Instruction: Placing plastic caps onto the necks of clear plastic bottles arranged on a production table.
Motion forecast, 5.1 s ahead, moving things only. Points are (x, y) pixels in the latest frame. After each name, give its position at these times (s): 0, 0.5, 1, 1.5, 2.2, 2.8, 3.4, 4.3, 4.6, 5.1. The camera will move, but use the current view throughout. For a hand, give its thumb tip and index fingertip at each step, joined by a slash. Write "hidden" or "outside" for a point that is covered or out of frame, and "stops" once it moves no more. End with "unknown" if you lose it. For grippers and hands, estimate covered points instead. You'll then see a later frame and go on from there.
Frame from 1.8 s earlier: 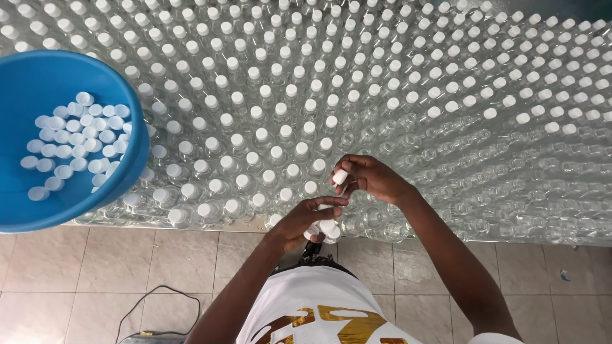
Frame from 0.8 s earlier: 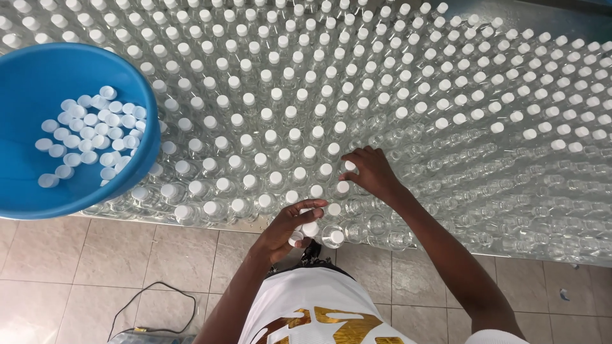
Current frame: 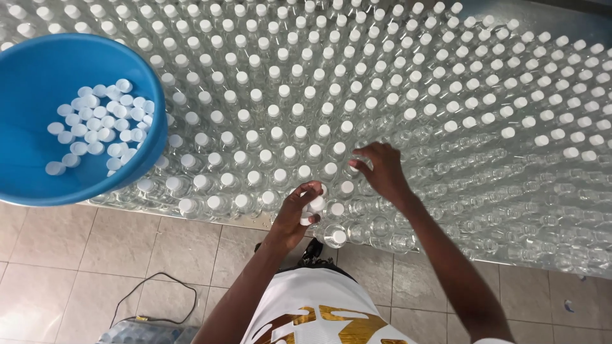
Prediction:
white bottle cap: hidden (351, 173) (364, 141) (360, 147) (365, 145) stops
white bottle cap: hidden hidden hidden hidden (359, 171) (369, 123) stops
handful of white caps: (313, 208) (317, 210) (312, 210) (330, 206) (335, 207) (285, 212) (300, 207) (324, 217) (307, 237) (341, 232)
left hand: (317, 189)/(319, 185) (325, 186)/(325, 184) (317, 191)/(316, 186) (338, 184)/(341, 177) (350, 181)/(348, 178) (288, 184)/(296, 184) (305, 175)/(320, 174) (322, 181)/(332, 192) (291, 210)/(300, 220) (333, 210)/(335, 213)
right hand: (352, 164)/(353, 154) (350, 185)/(348, 168) (360, 147)/(362, 139) (356, 143)/(354, 143) (362, 183)/(357, 166) (366, 125)/(370, 118) (370, 127)/(362, 122) (389, 127)/(393, 113) (388, 119)/(388, 116) (384, 119)/(381, 119)

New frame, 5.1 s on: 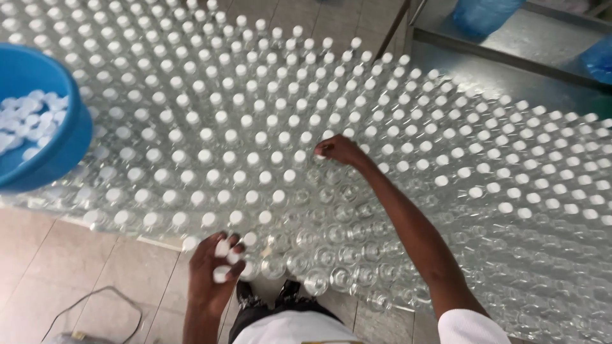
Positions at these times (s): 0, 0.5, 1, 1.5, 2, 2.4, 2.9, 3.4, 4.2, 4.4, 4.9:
white bottle cap: hidden hidden (254, 290) (271, 267) stops
white bottle cap: hidden hidden hidden hidden hidden (235, 279) (277, 242) stops
white bottle cap: hidden hidden hidden hidden hidden hidden (235, 278) (234, 279) (270, 272) (295, 232) (294, 214)
handful of white caps: (226, 260) (220, 291) (243, 321) (194, 304) (217, 297) (238, 291) hidden hidden hidden hidden hidden
left hand: (221, 236)/(223, 240) (216, 268)/(241, 250) (250, 288)/(269, 285) (196, 274)/(210, 272) (218, 269)/(227, 269) (231, 255)/(249, 255) (230, 281)/(230, 261) (229, 281)/(227, 264) (270, 275)/(258, 233) (262, 259)/(257, 227) (103, 257)/(111, 239)
right hand: (314, 151)/(315, 152) (313, 153)/(321, 143) (251, 306)/(255, 289) (267, 274)/(270, 259) (269, 266)/(275, 261) (228, 308)/(225, 286) (273, 245)/(273, 234) (277, 240)/(279, 235) (259, 289)/(257, 267) (293, 245)/(292, 227) (286, 219)/(287, 211)

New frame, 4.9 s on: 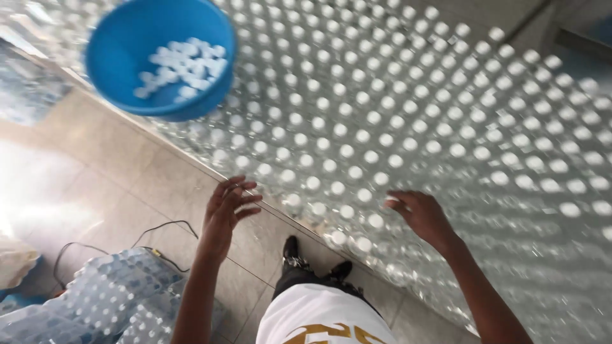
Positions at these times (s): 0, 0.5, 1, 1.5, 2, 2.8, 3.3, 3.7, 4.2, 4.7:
white bottle cap: hidden hidden hidden hidden hidden hidden (415, 174) (407, 181) stops
handful of white caps: hidden hidden (204, 70) (168, 28) (152, 19) (280, 78) (299, 145) (330, 174) (355, 178) (365, 188)
left hand: (237, 191)/(242, 178) (177, 79)/(150, 57) (224, 78)/(205, 44) (169, 11)/(168, 7) outside (281, 57)/(293, 56) (303, 127)/(312, 121) (336, 157)/(343, 150) (361, 162)/(368, 156) (370, 171)/(376, 168)
right hand: (387, 203)/(386, 195) (392, 206)/(387, 201) (386, 203)/(386, 199) (390, 203)/(391, 190) (284, 117)/(285, 105) (280, 55)/(281, 49) (405, 181)/(413, 169) (400, 182)/(405, 177) (403, 179)/(399, 176) (373, 192)/(378, 175)

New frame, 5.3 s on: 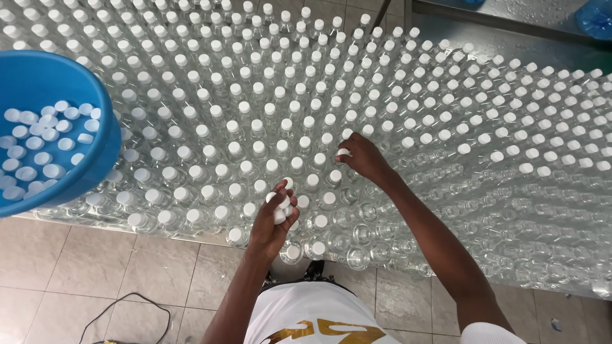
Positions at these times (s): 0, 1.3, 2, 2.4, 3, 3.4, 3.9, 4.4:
white bottle cap: hidden (344, 197) (343, 240) stops
white bottle cap: hidden hidden hidden hidden hidden (337, 264) (355, 188) (349, 188)
handful of white caps: (281, 207) (339, 213) (271, 254) (262, 265) (301, 282) (329, 287) (281, 262) (295, 258)
left hand: (284, 191)/(287, 185) (337, 186)/(343, 180) (264, 231)/(280, 230) (254, 242)/(272, 243) (293, 250)/(323, 270) (336, 253)/(355, 273) (280, 249)/(288, 230) (296, 243)/(301, 231)
right hand: (337, 157)/(338, 148) (344, 206)/(342, 189) (336, 247)/(340, 233) (335, 237)/(337, 235) (322, 258)/(322, 239) (332, 274)/(329, 259) (349, 196)/(351, 184) (344, 188)/(346, 189)

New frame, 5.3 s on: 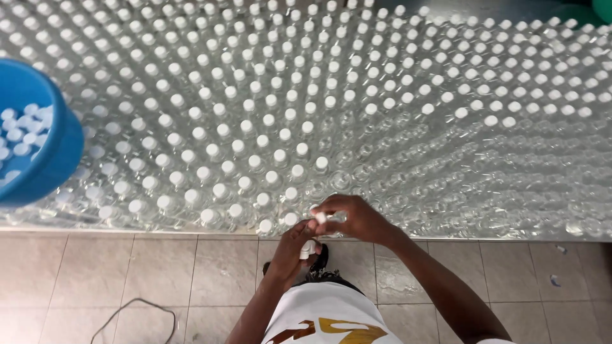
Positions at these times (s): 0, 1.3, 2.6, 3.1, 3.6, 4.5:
white bottle cap: (320, 218) (318, 183) stops
handful of white caps: (308, 248) (294, 233) (305, 229) (287, 227) (276, 219) hidden
left hand: (315, 224)/(323, 225) (286, 210)/(298, 214) (290, 211)/(302, 219) (281, 212)/(285, 214) (266, 203)/(283, 193) (291, 201)/(291, 181)
right hand: (319, 232)/(312, 212) (314, 185)/(313, 181) (326, 148)/(328, 137) (319, 140)/(319, 142) (319, 141)/(320, 141) (335, 145)/(335, 134)

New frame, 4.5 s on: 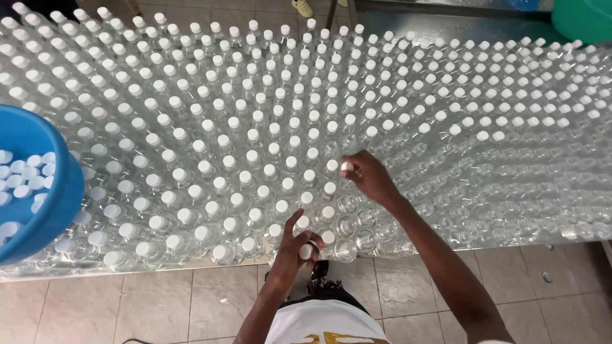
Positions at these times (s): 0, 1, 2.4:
white bottle cap: (347, 167) (330, 144) (332, 145)
white bottle cap: (306, 251) (312, 239) (358, 153)
right hand: (342, 171)/(341, 160) (325, 145)/(325, 146) (349, 162)/(354, 149)

